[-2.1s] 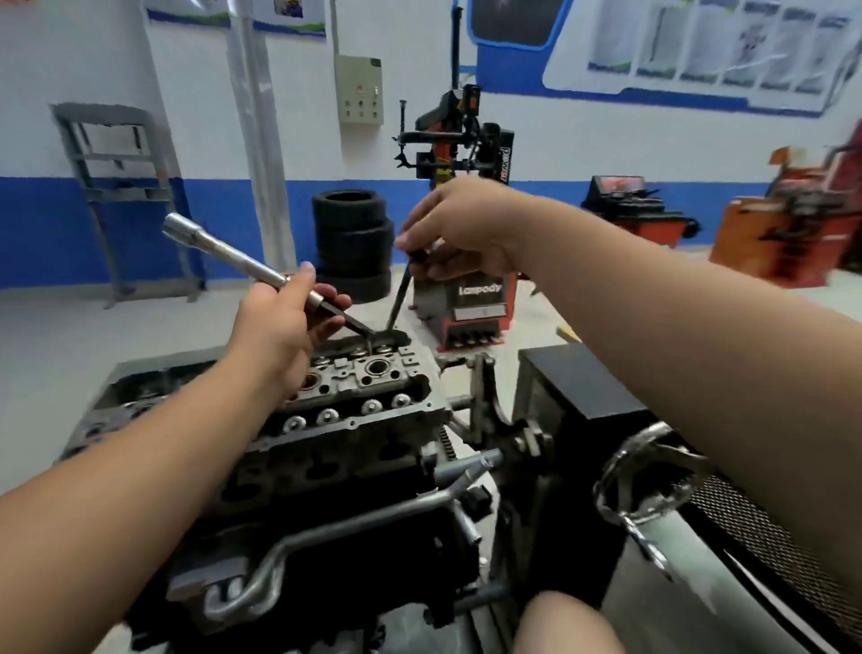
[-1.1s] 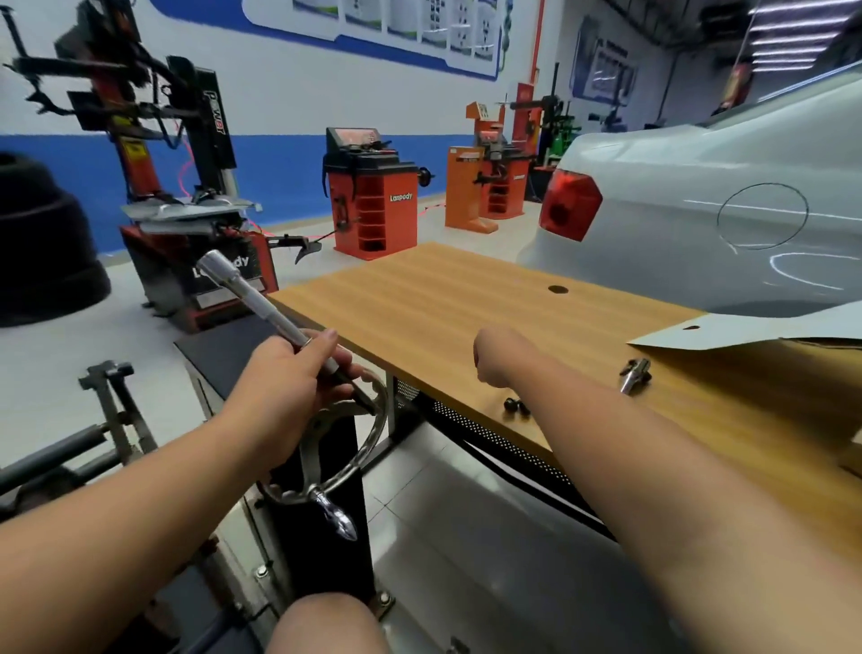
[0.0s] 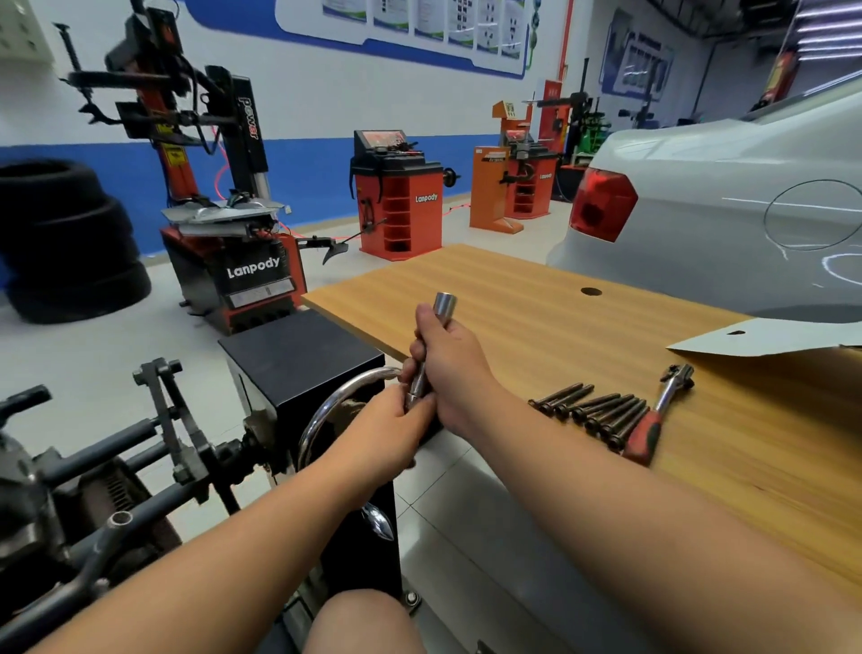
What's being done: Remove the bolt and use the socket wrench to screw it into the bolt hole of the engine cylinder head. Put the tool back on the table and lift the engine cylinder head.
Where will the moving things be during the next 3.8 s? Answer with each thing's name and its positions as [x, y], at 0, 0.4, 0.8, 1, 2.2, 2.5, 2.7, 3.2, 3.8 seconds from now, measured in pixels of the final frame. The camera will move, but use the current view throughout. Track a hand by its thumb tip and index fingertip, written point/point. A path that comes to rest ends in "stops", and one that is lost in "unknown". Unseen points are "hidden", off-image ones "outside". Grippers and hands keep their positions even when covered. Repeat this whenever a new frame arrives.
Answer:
chrome socket extension bar: [431, 344] [455, 322] [532, 316] [508, 329] [651, 363] [653, 366] [655, 366] [659, 355] hidden
chrome socket with black bit: [409, 403] [406, 415] [402, 426] [422, 393] [601, 340] [624, 358] [625, 359] [628, 357] hidden
left hand: [438, 391]/[433, 411] [439, 360]/[432, 394] [414, 436]/[404, 457] [420, 413]/[425, 430] [607, 337]/[594, 336] [634, 350]/[617, 352] [637, 354]/[618, 353] [593, 336]/[575, 324] outside
right hand: [418, 307]/[414, 334] [459, 276]/[446, 301] [530, 272]/[524, 292] [494, 330]/[493, 337] [645, 343]/[653, 342] [642, 346]/[653, 346] [644, 350]/[657, 348] [604, 271]/[611, 266] [20, 295]/[82, 341]

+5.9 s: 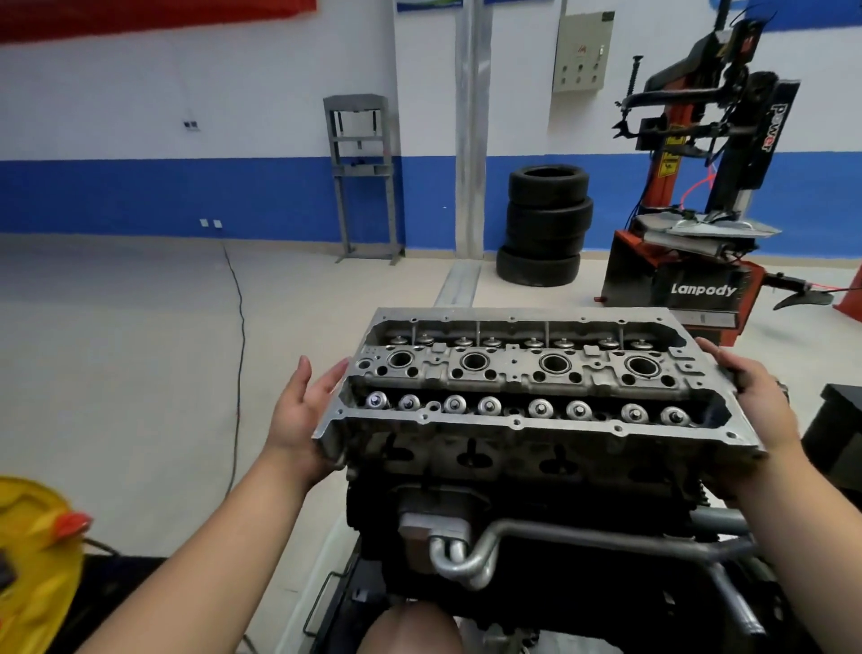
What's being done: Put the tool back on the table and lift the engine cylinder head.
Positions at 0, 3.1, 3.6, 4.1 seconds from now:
aluminium engine cylinder head: [528, 384] outside outside outside
left hand: [308, 358]/[360, 363] outside unknown

